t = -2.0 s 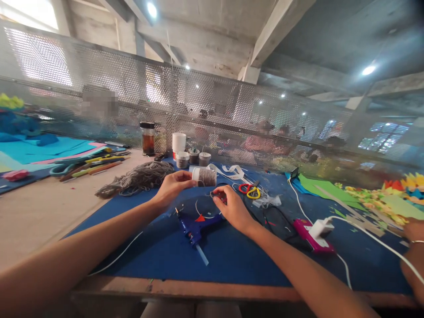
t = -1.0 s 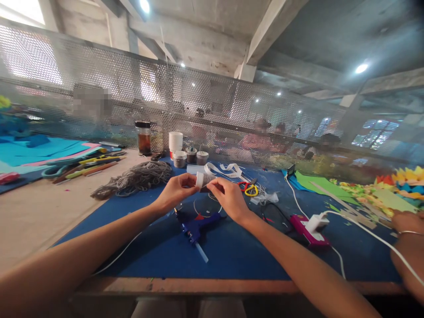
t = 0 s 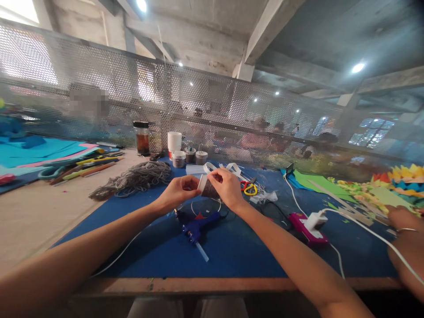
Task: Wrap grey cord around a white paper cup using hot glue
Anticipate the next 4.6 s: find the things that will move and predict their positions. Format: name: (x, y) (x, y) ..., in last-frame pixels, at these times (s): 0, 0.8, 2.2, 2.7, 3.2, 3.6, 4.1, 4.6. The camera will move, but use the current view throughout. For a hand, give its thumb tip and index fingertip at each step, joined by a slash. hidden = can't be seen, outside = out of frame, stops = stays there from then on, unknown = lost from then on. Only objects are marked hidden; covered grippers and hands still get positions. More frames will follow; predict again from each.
white paper cup wrapped in grey cord: (207, 186) (210, 190) (207, 184) (207, 184) (204, 179) (200, 173) (202, 173) (195, 170)
left hand: (202, 192)/(202, 188) (203, 194)/(204, 191) (200, 189)/(201, 184) (196, 183)/(199, 181) (195, 182)/(197, 182) (192, 176)/(193, 177) (191, 175)/(192, 176) (186, 172)/(187, 174)
right hand: (210, 175)/(209, 178) (211, 177)/(211, 180) (214, 176)/(210, 176) (210, 184)/(210, 175) (211, 185)/(209, 178) (214, 183)/(210, 176) (217, 183)/(215, 176) (207, 203)/(201, 201)

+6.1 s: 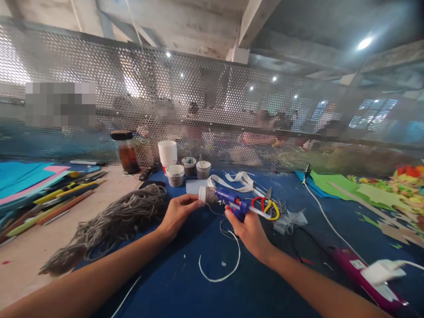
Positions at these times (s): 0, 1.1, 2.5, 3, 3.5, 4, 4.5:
blue hot glue gun: (232, 201) (227, 210) (228, 211) (227, 211) (227, 213) stops
right hand: (227, 213)/(226, 210) (223, 218)/(227, 220) (224, 219)/(226, 220) (223, 219)/(226, 220) (223, 221)/(226, 219) (223, 222)/(226, 221) (224, 223)/(226, 223)

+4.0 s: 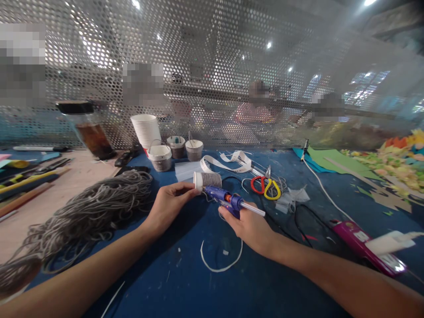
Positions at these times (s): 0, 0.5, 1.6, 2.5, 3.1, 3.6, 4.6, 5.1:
right hand: (223, 208)/(225, 206) (223, 209)/(226, 208) (224, 210)/(226, 209) (224, 204)/(225, 201) (224, 200)/(224, 197) (224, 200)/(224, 195) (224, 208)/(226, 207) (225, 211)/(227, 208)

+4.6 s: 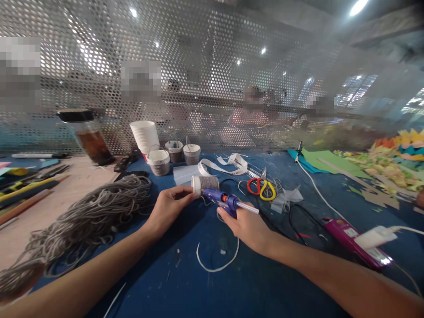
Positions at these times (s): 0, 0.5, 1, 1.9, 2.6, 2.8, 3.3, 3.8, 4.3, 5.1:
white paper cup wrapped in grey cord: (205, 185) (205, 184) (201, 181) (196, 181) (192, 176) (195, 178) (198, 183) (199, 186) stops
blue hot glue gun: (223, 201) (222, 203) (226, 203) (201, 296) (203, 287) stops
left hand: (198, 194)/(199, 193) (198, 193)/(199, 192) (192, 189)/(193, 186) (188, 188)/(188, 186) (186, 186)/(187, 185) (188, 187)/(189, 186) (193, 190)/(196, 188) (195, 193)/(196, 191) (195, 192)/(196, 191) (196, 194)/(197, 194)
right hand: (221, 209)/(223, 208) (222, 212)/(224, 210) (224, 215)/(226, 208) (227, 291)/(205, 274) (203, 196)/(204, 186) (201, 195)/(201, 190) (204, 188)/(204, 189) (206, 186)/(205, 186) (207, 185)/(204, 184) (208, 181)/(207, 181)

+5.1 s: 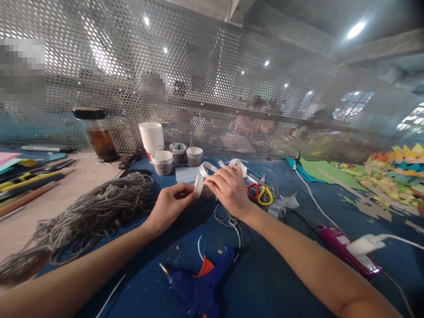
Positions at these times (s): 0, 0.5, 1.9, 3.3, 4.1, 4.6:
left hand: (198, 194)/(199, 194) (198, 194)/(199, 194) (201, 197)/(203, 198) (195, 191)/(198, 188) (188, 187)/(190, 187) (190, 191)/(193, 186)
right hand: (210, 182)/(208, 182) (211, 181)/(209, 182) (210, 179)/(209, 181) (206, 189)/(207, 171) (214, 177)/(212, 166) (220, 207)/(218, 203)

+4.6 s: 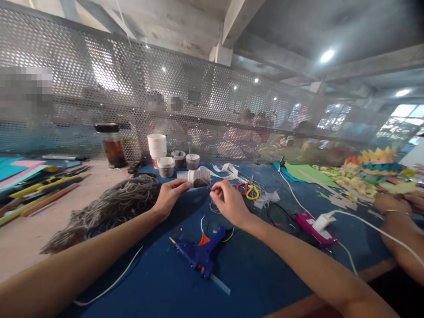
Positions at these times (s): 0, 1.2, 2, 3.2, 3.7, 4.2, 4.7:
white paper cup wrapped in grey cord: (199, 178) (202, 180) (205, 182) stops
blue hot glue gun: (200, 252) (214, 205) (223, 188) stops
left hand: (191, 184)/(192, 182) (193, 185)/(195, 184) (199, 189)/(200, 189) stops
right hand: (213, 195)/(212, 192) (216, 214)/(214, 207) (220, 196)/(220, 192) stops

